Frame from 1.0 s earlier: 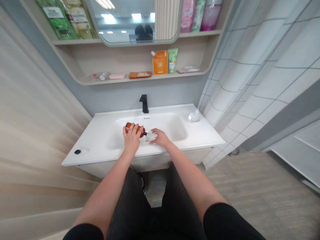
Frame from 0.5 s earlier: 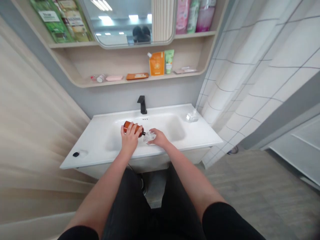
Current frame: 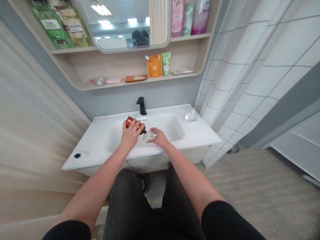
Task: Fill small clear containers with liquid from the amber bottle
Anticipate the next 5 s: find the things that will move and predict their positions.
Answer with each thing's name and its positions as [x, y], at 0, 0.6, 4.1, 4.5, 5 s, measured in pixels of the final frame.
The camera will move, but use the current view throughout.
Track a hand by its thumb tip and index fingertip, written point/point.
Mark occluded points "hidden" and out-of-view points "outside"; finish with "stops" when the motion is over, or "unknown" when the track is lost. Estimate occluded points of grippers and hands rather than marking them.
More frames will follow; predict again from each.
amber bottle: [135, 125] [139, 120] [89, 133] stops
white pump top: [85, 153] [85, 153] hidden [134, 124] [146, 132]
left hand: [137, 132]/[145, 125] [142, 127]/[150, 123] [95, 149]/[97, 144] [136, 126]/[134, 119] [148, 132]/[149, 126]

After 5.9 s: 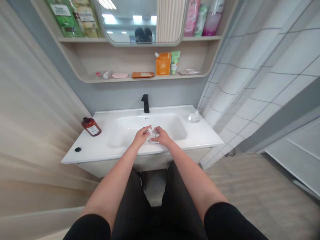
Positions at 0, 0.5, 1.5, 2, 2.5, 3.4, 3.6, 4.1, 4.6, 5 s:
small clear container: [153, 136] [153, 135] [153, 136] [153, 136] [153, 136] [153, 136] [153, 136] [153, 136] [156, 133] [168, 127]
white pump top: [150, 131] [150, 131] [150, 130] [150, 131] [150, 131] [150, 132] [150, 131] [150, 131] [152, 129] [167, 122]
left hand: [150, 132]/[151, 127] [150, 131]/[151, 127] [149, 132]/[151, 127] [149, 133]/[151, 127] [148, 132]/[151, 128] [149, 132]/[151, 128] [149, 132]/[152, 128] [150, 133]/[150, 126] [144, 135]/[143, 131] [137, 140]/[134, 143]
right hand: [150, 141]/[154, 131] [150, 140]/[154, 131] [150, 140]/[154, 131] [150, 140]/[154, 131] [150, 140]/[154, 131] [150, 140]/[154, 131] [150, 140]/[154, 131] [150, 140]/[153, 131] [153, 136]/[158, 128] [165, 129]/[173, 123]

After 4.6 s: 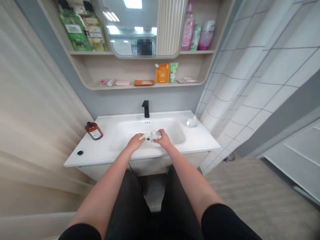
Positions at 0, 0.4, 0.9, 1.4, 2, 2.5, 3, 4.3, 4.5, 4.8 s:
amber bottle: [94, 131] [94, 131] [94, 131] [94, 131] [94, 131] [94, 131] [99, 129] [151, 136] stops
small clear container: [155, 137] [167, 131] [198, 129] stops
white pump top: [153, 133] [167, 127] [199, 124] stops
black bottle cap: [80, 153] [80, 153] [80, 153] [80, 153] [78, 138] [88, 121] [93, 123] [142, 135] stops
left hand: [145, 138]/[143, 135] [137, 144]/[135, 147] [137, 145]/[135, 147] [123, 143]/[124, 139] [81, 139]/[78, 137] [88, 122]/[87, 121] [104, 127]/[96, 121] [142, 135]/[142, 133] [143, 135]/[142, 133] [143, 134]/[143, 136]
right hand: [153, 140]/[158, 132] [165, 133]/[173, 128] [194, 129]/[203, 128] [169, 139]/[169, 136] [163, 143]/[163, 142] [163, 143]/[163, 142] [163, 143]/[163, 142] [156, 143]/[151, 132] stops

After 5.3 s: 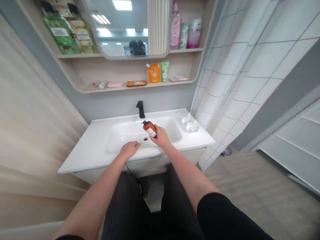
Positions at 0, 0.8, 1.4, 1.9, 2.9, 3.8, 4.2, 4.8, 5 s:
amber bottle: [150, 129] [198, 130] [197, 131] [179, 134] [144, 138] [143, 139] [146, 136] [153, 130] [152, 130]
black bottle cap: [145, 123] [201, 123] [201, 123] [178, 129] [138, 138] [136, 139] [123, 135] [93, 141] [92, 142]
left hand: [141, 143]/[139, 145] [140, 144]/[139, 147] [139, 144]/[138, 147] [139, 144]/[138, 146] [137, 135]/[138, 142] [136, 136]/[136, 141] [126, 134]/[123, 134] [95, 141]/[91, 138] [111, 139]/[109, 136]
right hand: [151, 136]/[154, 125] [192, 135]/[204, 129] [172, 144]/[171, 141] unknown

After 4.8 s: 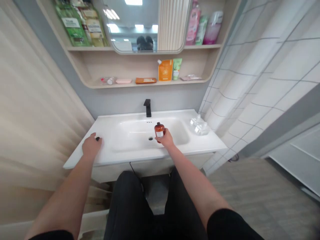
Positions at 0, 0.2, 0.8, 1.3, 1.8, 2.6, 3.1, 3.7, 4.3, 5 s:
amber bottle: [159, 131] [159, 131] [211, 133] stops
small clear container: [202, 129] [202, 129] [202, 129] [202, 129] [179, 134] [146, 141] [153, 140] stops
white pump top: [205, 125] [205, 125] [205, 125] [205, 125] [183, 129] [147, 135] [150, 136] stops
left hand: [100, 139]/[96, 135] [116, 138]/[115, 134] [139, 146]/[137, 142] [138, 147]/[137, 146] [137, 147]/[137, 148] [152, 147]/[147, 136] [149, 139]/[149, 132] [154, 143]/[150, 136] stops
right hand: [156, 138]/[161, 131] [156, 138]/[161, 129] [203, 136]/[208, 133] [213, 125]/[222, 121] unknown

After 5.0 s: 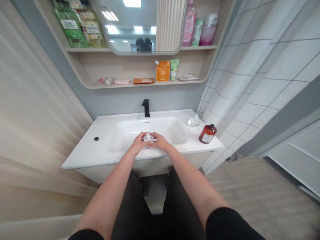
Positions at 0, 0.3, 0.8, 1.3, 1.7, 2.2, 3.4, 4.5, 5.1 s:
small clear container: [149, 141] [149, 141] [149, 141] [149, 141] [149, 141] [149, 139] [149, 140] [105, 142] [95, 144]
white pump top: [148, 136] [148, 137] [146, 135] [144, 129] [134, 132] [81, 152] hidden hidden hidden
left hand: [151, 143]/[147, 136] [152, 142]/[148, 135] [148, 136]/[146, 131] [147, 130]/[146, 126] [136, 131]/[132, 126] [88, 149]/[84, 149] [118, 143]/[114, 135] [112, 144]/[99, 141] [103, 145]/[85, 142]
right hand: [148, 146]/[149, 137] [148, 146]/[149, 137] [147, 147]/[149, 136] [147, 147]/[149, 136] [147, 146]/[150, 136] [148, 146]/[150, 136] [147, 146]/[149, 137] [148, 141]/[149, 135] [159, 135]/[160, 133]

